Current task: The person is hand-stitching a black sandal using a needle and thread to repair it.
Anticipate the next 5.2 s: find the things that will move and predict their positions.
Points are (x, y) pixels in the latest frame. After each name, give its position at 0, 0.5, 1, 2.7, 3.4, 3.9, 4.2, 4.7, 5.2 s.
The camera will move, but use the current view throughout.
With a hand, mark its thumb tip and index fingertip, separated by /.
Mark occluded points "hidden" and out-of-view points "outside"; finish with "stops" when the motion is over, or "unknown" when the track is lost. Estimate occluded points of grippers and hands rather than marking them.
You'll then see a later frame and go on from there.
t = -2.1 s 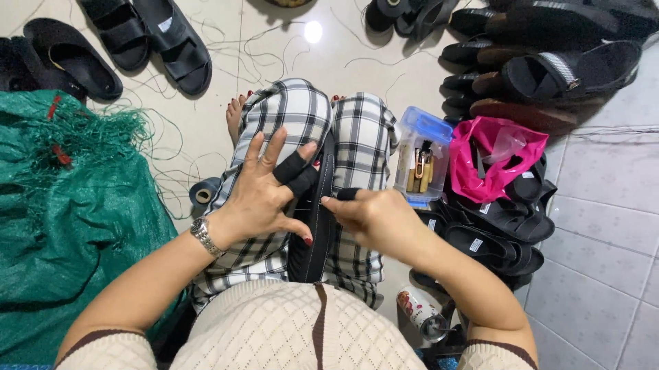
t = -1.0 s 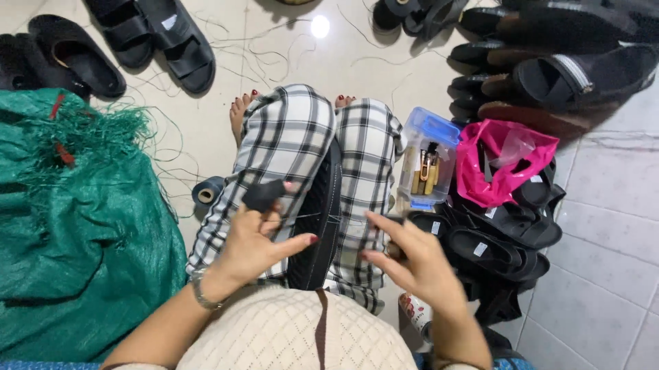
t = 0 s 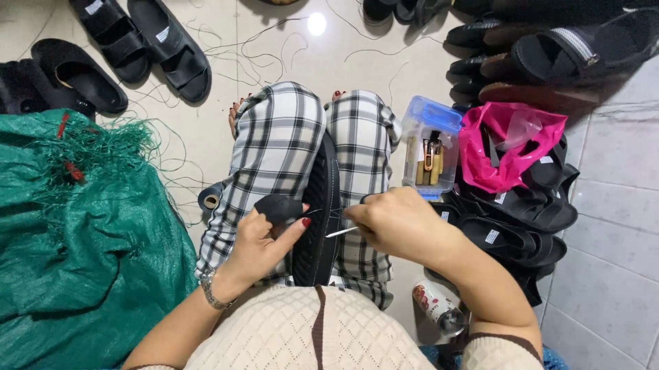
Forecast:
wooden-handled stitching awl: (352, 229) (461, 208) (390, 200) (362, 196) (372, 209) (373, 208) (369, 209) (361, 211) (352, 213)
thin black stitching thread: (327, 211) (331, 210) (341, 217) (265, 208) (265, 208) (265, 208) (265, 208) (265, 208) (286, 197)
left hand: (303, 225)/(304, 207) (190, 188)/(188, 163) (316, 222)/(308, 198) outside (237, 196)/(267, 159) (308, 195)/(305, 178) (326, 216)/(311, 205) (300, 141)/(294, 147) (251, 197)/(247, 204)
right hand: (369, 225)/(364, 225) (456, 196)/(448, 169) (368, 200)/(361, 209) (349, 211)/(336, 195) (354, 222)/(345, 210) (353, 220)/(344, 207) (361, 230)/(350, 210) (386, 212)/(380, 182) (356, 224)/(333, 198)

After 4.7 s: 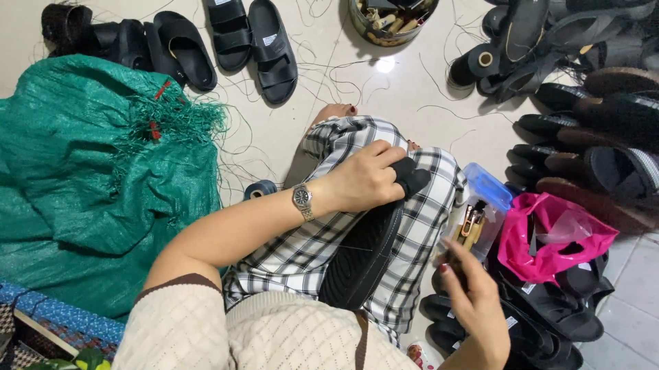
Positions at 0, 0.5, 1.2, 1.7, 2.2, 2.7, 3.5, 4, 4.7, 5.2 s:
black sandal: (362, 255) (362, 255) (366, 246) (367, 248) (366, 245) (370, 243) stops
wooden-handled stitching awl: (424, 264) (420, 265) (419, 258) (418, 263) (411, 254) (409, 251) (432, 279) (399, 271) (445, 275) (448, 238)
thin black stitching thread: (360, 249) (381, 235) (383, 239) (381, 238) (379, 238) (385, 239) (394, 242) (398, 244) (420, 257) (403, 244)
left hand: (397, 185)/(389, 188) (334, 220)/(326, 223) (365, 267)/(392, 202) (366, 270)/(395, 207) (367, 267)/(388, 204) (357, 248)/(366, 238) (375, 276)/(347, 243) (366, 249)/(368, 237) (362, 286)/(358, 287) (331, 273)/(308, 278)
right hand: (444, 272)/(447, 242) (419, 276)/(407, 245) (423, 270)/(404, 242) (422, 283)/(401, 244) (408, 264)/(398, 242) (407, 255)/(381, 223) (405, 275)/(405, 266) (408, 275)/(408, 263) (421, 267)/(415, 271) (424, 230)/(427, 224)

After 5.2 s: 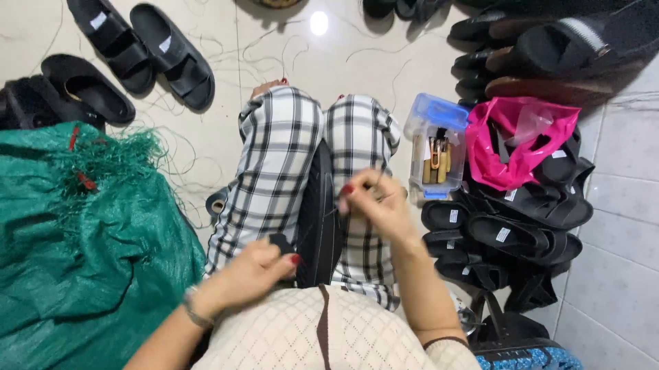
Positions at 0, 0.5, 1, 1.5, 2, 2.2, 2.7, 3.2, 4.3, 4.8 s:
wooden-handled stitching awl: (375, 190) (360, 215) (358, 214) (337, 210) (331, 208) (354, 219) (375, 217) (342, 233) (381, 187) (338, 183)
thin black stitching thread: (323, 216) (309, 218) (307, 219) (312, 215) (313, 214) (318, 214) (320, 210) (319, 210) (326, 213) hidden
left hand: (287, 264)/(268, 277) (303, 243)/(297, 163) (317, 246)/(315, 178) (305, 229)/(292, 204) (316, 235)/(308, 217) (326, 237)/(303, 225) (320, 244)/(305, 188) (299, 218)/(298, 200) (312, 224)/(284, 230) (332, 269)/(300, 247)
right hand: (350, 191)/(350, 185) (358, 224)/(334, 204) (362, 226)/(334, 203) (344, 216)/(335, 203) (342, 211)/(332, 205) (363, 225)/(330, 206) (345, 225)/(345, 224) (352, 219)/(338, 202) (360, 189)/(355, 200) (316, 188)/(336, 136)

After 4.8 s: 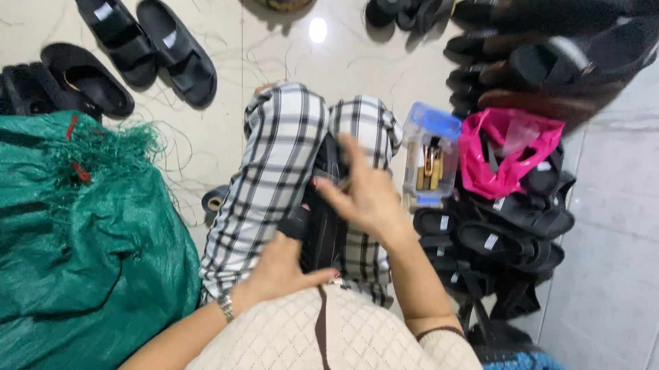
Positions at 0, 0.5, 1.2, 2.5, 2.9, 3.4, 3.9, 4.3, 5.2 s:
black sandal: (324, 216) (324, 198) (317, 207) (323, 208) (329, 204) (321, 205) stops
wooden-handled stitching awl: (342, 186) (366, 198) (366, 214) (344, 214) (378, 227) (380, 222) (458, 217) (380, 227) (381, 214)
thin black stitching thread: hidden hidden (315, 212) (324, 216) (334, 215) (333, 208) (326, 203) (335, 213) (315, 213)
left hand: (331, 272)/(300, 249) (303, 268)/(307, 228) (314, 236)/(325, 164) (311, 225)/(316, 216) (337, 239)/(312, 230) (330, 234)/(316, 184) (219, 182)/(210, 195) (303, 247)/(275, 245) (178, 169)/(154, 178)
right hand: (320, 190)/(341, 142) (357, 203)/(358, 161) (366, 224)/(339, 202) (352, 218)/(350, 214) (395, 244)/(366, 216) (356, 214)/(358, 201) (445, 190)/(443, 185) (361, 222)/(355, 212) (382, 216)/(362, 191)

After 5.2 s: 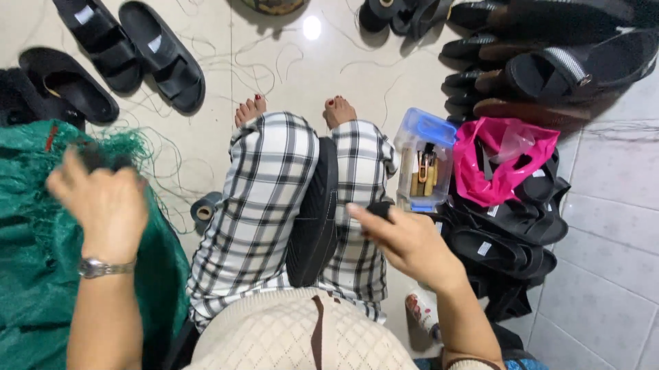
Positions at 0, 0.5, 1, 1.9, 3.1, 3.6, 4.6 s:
wooden-handled stitching awl: (375, 225) (370, 222) (363, 234) (349, 218) (376, 214) (423, 218) (390, 197)
thin black stitching thread: (309, 219) (314, 222) (314, 228) (327, 214) (329, 208) (322, 206) (337, 218)
left hand: (166, 176)/(142, 186) (313, 243)/(323, 175) (323, 250)/(329, 184) (331, 237)/(294, 242) (318, 230)/(305, 182) (236, 196)/(227, 180) (302, 253)/(276, 267)
right hand: (376, 227)/(356, 203) (368, 233)/(343, 213) (371, 254)/(340, 217) (361, 225)/(344, 214) (352, 212)/(364, 187) (417, 193)/(409, 192) (365, 190)/(365, 189)

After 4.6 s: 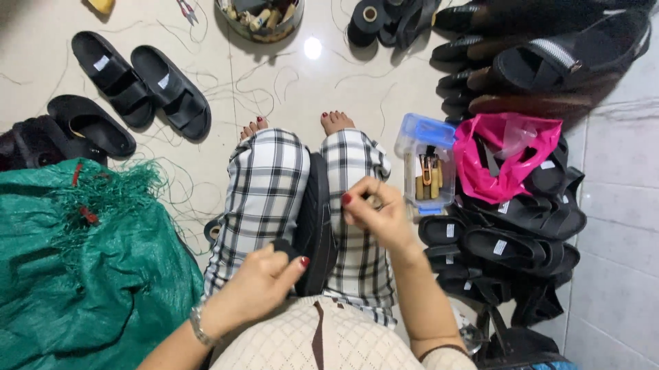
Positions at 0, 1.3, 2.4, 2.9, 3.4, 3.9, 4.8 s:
wooden-handled stitching awl: (373, 200) (350, 225) (352, 224) (370, 217) (361, 223) (369, 230) (314, 209)
thin black stitching thread: (325, 226) (301, 230) (312, 217) (319, 217) (318, 212) (314, 231) hidden
left hand: (297, 264)/(273, 281) (314, 254)/(306, 189) (322, 239)/(300, 220) (317, 241)/(300, 193) (296, 224)/(293, 215) (293, 268)/(271, 271) (327, 272)/(299, 269)
right hand: (347, 196)/(348, 195) (359, 242)/(325, 214) (369, 227)/(335, 214) (344, 233)/(344, 229) (349, 214)/(343, 208) (345, 231)/(341, 229) (307, 199)/(318, 145)

